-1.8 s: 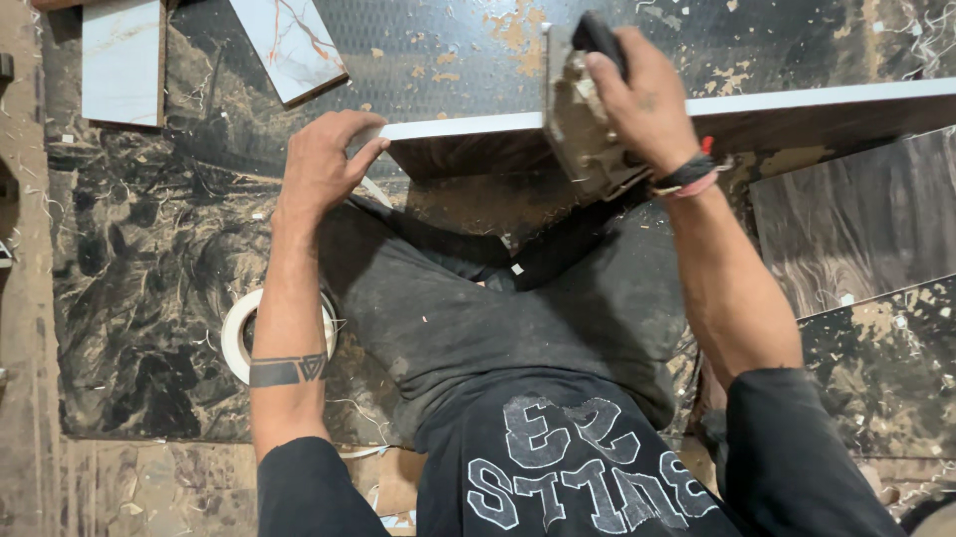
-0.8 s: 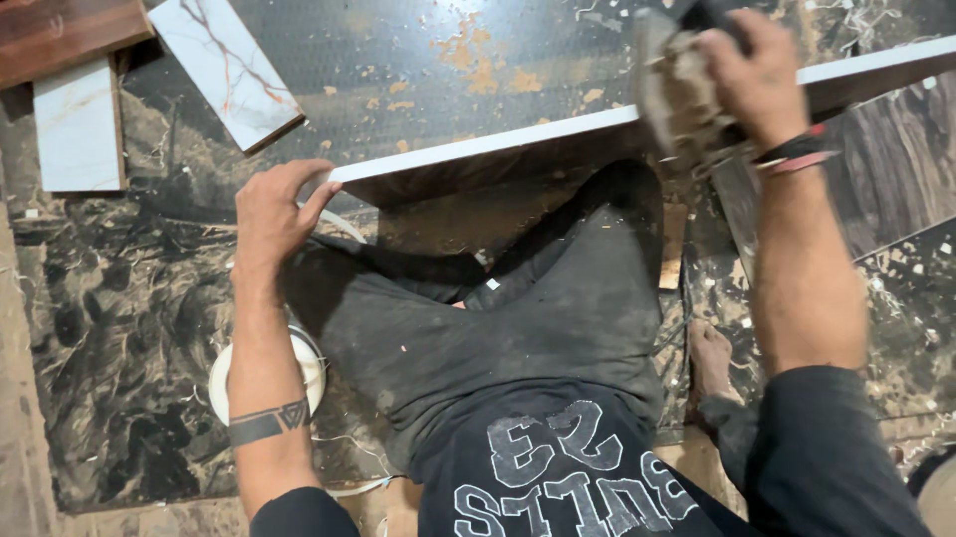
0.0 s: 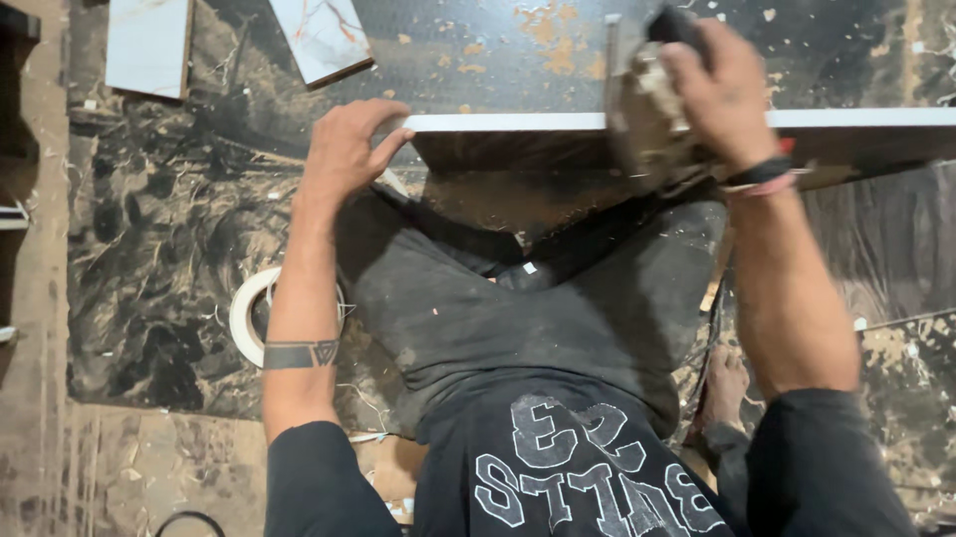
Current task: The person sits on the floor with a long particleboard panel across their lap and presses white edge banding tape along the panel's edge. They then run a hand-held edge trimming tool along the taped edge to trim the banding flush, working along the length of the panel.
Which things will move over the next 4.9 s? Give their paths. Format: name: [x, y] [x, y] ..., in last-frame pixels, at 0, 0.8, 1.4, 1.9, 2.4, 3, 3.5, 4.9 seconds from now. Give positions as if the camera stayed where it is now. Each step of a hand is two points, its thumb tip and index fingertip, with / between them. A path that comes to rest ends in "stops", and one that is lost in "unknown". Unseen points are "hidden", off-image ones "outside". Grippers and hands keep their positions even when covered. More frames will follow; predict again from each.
long dark woodgrain particleboard panel: [784, 146] [729, 142] [742, 142] [739, 141] [742, 141] [727, 141] [721, 141] [788, 148]
metal iron with black handle: [657, 107] [424, 118] [434, 118] [430, 117] [436, 113] [432, 117] [425, 116] [680, 121]
left hand: [410, 132]/[403, 113] [396, 118]/[388, 113] [398, 120]/[395, 126] [411, 115]/[408, 125] [408, 115]/[413, 102] [407, 118]/[415, 102] [406, 114]/[414, 100] [396, 125]/[403, 116]
right hand: [672, 49]/[679, 40] [422, 59]/[439, 47] [418, 65]/[436, 45] [418, 64]/[435, 43] [418, 62]/[436, 44] [420, 63]/[441, 46] [409, 59]/[429, 43] [696, 73]/[713, 62]

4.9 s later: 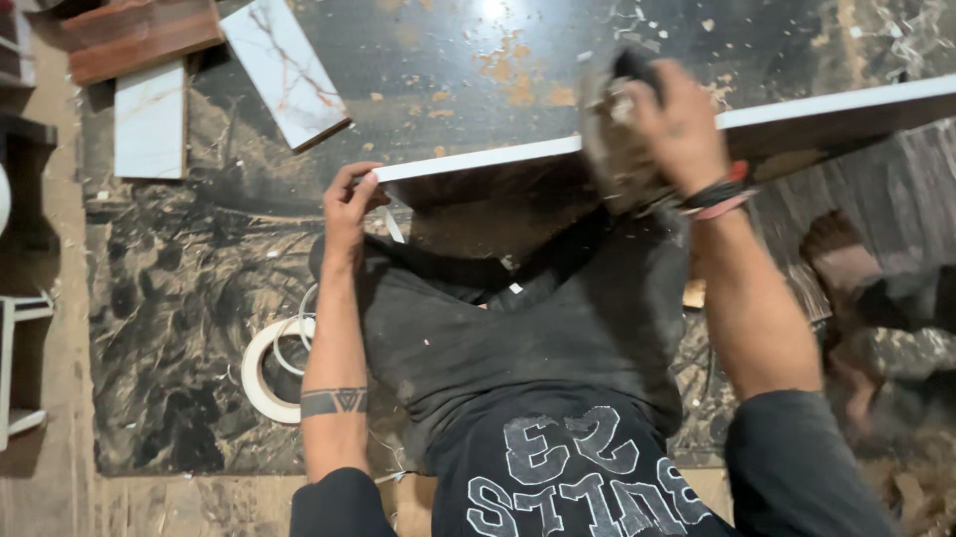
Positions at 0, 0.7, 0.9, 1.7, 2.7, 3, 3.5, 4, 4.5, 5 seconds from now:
long dark woodgrain particleboard panel: [735, 143] [682, 153] [683, 153] [711, 146] [654, 155] [673, 151] [707, 144] [774, 139] [720, 156] [724, 144]
metal iron with black handle: [624, 134] [757, 249] [721, 269] hidden [706, 265] stops
white edge banding strip: [393, 224] [474, 219] [478, 214] [468, 193] [399, 180] stops
left hand: [373, 175]/[379, 166] [361, 181]/[367, 175] [361, 183]/[367, 176] [361, 183]/[371, 177] [460, 113]/[438, 110] [654, 116]/[632, 66] [448, 187]/[428, 149] [435, 163]/[403, 108] [644, 116]/[614, 63] [431, 137]/[419, 98]
right hand: [634, 90]/[649, 77] [748, 221]/[760, 230] [696, 237]/[706, 239] [556, 125]/[561, 93] [673, 74]/[667, 101] [670, 73]/[668, 105] [542, 106]/[559, 114] [628, 88]/[614, 85] [696, 85]/[699, 117] [548, 129]/[537, 127]

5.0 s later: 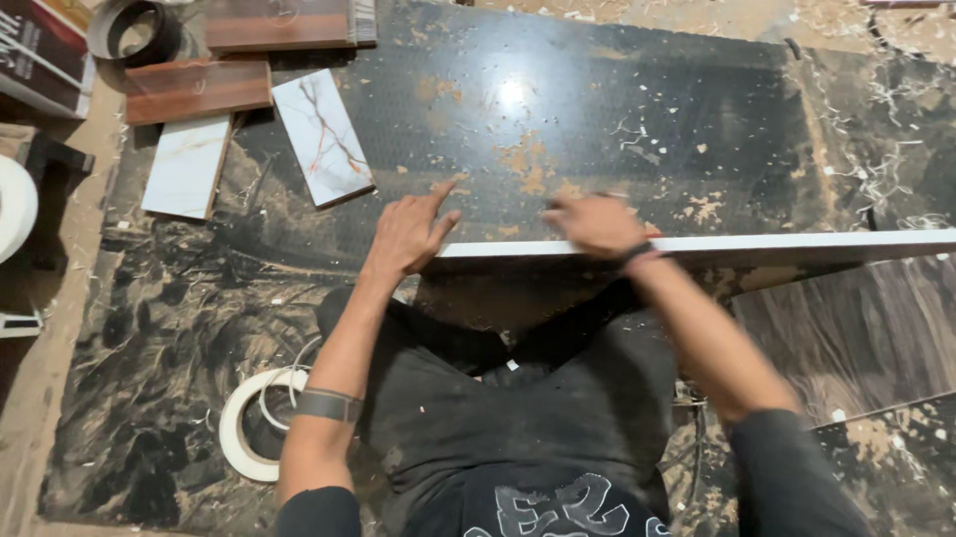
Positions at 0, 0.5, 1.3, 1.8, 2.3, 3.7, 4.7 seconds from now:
long dark woodgrain particleboard panel: [717, 258] [678, 259] [714, 255] [699, 252] [694, 253] [606, 228] [502, 159]
white edge banding strip: [462, 279] [462, 279] [462, 279] [462, 279] [462, 279] [307, 259] [378, 265]
left hand: [454, 216]/[447, 181] [444, 206]/[426, 170] [464, 261]/[460, 200] [449, 255]/[439, 227] [533, 263]/[535, 203] [516, 301]/[489, 281] [330, 83]/[231, 10]
right hand: [559, 222]/[548, 218] [661, 201]/[661, 205] [707, 203]/[705, 195] [462, 264]/[462, 199] [696, 254]/[711, 197] [606, 234]/[633, 211] [643, 171]/[653, 127]

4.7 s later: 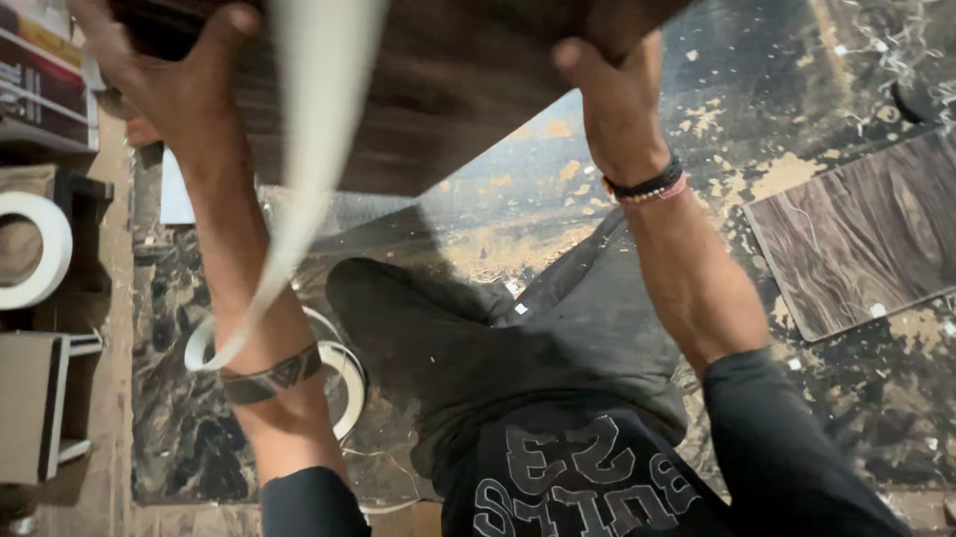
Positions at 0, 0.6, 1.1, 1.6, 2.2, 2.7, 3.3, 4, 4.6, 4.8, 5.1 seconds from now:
long dark woodgrain particleboard panel: [433, 82] [584, 203] [453, 248] [554, 215] [630, 217] [531, 226] [631, 222] [615, 237] [753, 281] [752, 284] [738, 281]
white edge banding strip: [306, 194] [596, 310] [488, 293] [707, 274] [726, 228] [649, 235] [763, 220] outside [907, 255] [903, 258] [883, 253]
left hand: [257, 43]/outside [424, 198]/[384, 170] [334, 232]/[307, 209] [550, 226]/[559, 173] [704, 217]/[719, 181] [574, 252]/[584, 212] [694, 200]/[706, 191] [830, 244]/[837, 212] [877, 242]/[865, 215] [878, 238]/[866, 214] [875, 233]/[864, 209]
right hand: [566, 58]/[575, 12] [692, 269]/[710, 250] [719, 298]/[791, 272] [761, 271]/[766, 262] [829, 225]/[845, 194] [800, 248]/[826, 209] [882, 249]/[906, 216] [920, 205]/outside [865, 247]/[886, 219] [801, 282]/[815, 263] [767, 278]/[767, 279]

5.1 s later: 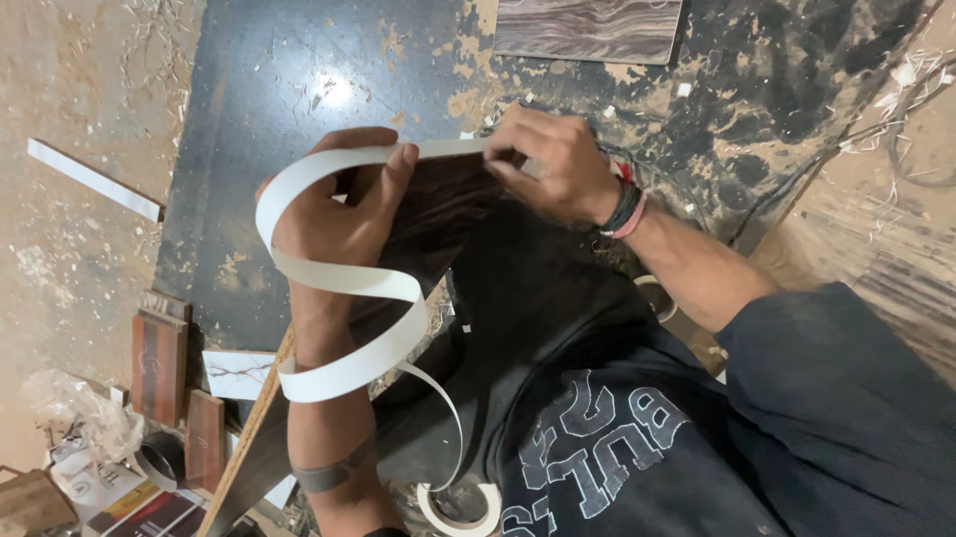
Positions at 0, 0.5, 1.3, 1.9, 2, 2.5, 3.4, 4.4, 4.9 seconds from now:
long dark woodgrain particleboard panel: [381, 313] [386, 302] [386, 306] [365, 317] [361, 319] [359, 320] [343, 325] [279, 370] [259, 383]
metal iron with black handle: [491, 167] [540, 142] [565, 113] [535, 129] [531, 130] [518, 125] [495, 124] [473, 128] [451, 127]
white edge banding strip: [329, 276] [332, 276] [366, 272] [381, 277] [383, 271] [378, 271] [370, 280] [349, 300] [334, 280]
left hand: [408, 143]/[385, 133] [410, 140]/[385, 134] [426, 133]/[406, 134] [430, 145]/[413, 142] [429, 139]/[412, 140] [417, 143]/[403, 140] [414, 148]/[397, 144] [369, 141]/[347, 151] [322, 149]/[347, 156]
right hand: [490, 165]/[497, 159] [543, 122]/[546, 107] [569, 102]/[595, 100] [545, 66]/[576, 72] [543, 64]/[573, 72] [527, 50]/[567, 63] [514, 31]/[559, 58] [513, 23]/[565, 36] outside/[507, 42]

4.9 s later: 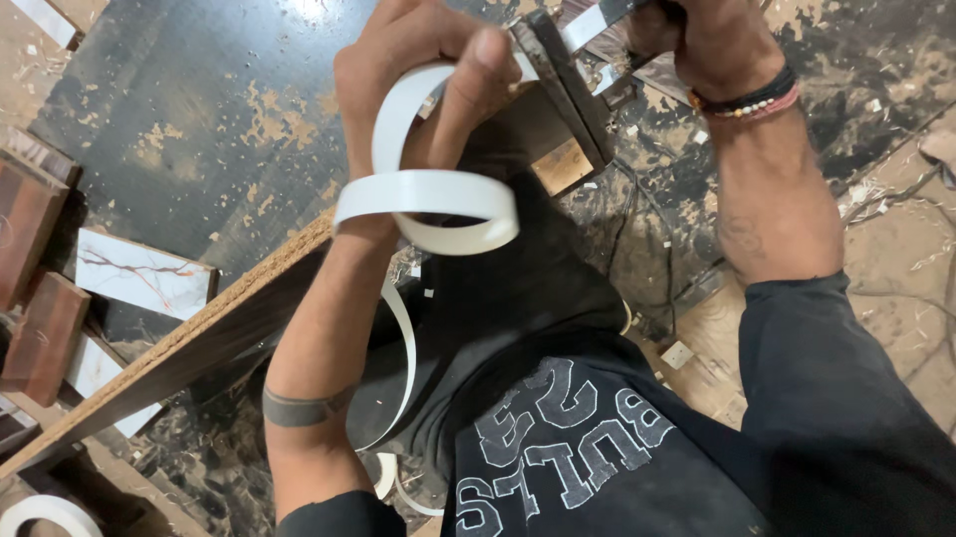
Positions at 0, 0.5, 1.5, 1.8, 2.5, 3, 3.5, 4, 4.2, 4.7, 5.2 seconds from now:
long dark woodgrain particleboard panel: [299, 283] [295, 287] [315, 281] [319, 275] [304, 277] [307, 281] [284, 295] [277, 294] [276, 296] [272, 297] [258, 310]
metal iron with black handle: [575, 82] [588, 73] [579, 98] [595, 127] [597, 115] [598, 106] [569, 58] [573, 41] [571, 38] [571, 37] [578, 34]
white edge banding strip: [426, 194] [487, 130] [434, 134] [442, 141] [465, 147] [476, 145] [464, 137] [481, 132] [479, 128] [486, 123] [487, 112]
left hand: [501, 38]/[498, 60] outside/[492, 56] outside/[468, 76] [476, 1]/[478, 69] [486, 33]/[476, 59] [486, 20]/[483, 48] [480, 2]/[469, 78] outside/[476, 69] outside/[477, 66] outside/[478, 62] outside/[484, 58]
right hand: outside/[639, 23] outside/[693, 8] [608, 13]/[637, 52] [606, 52]/[636, 84] unknown

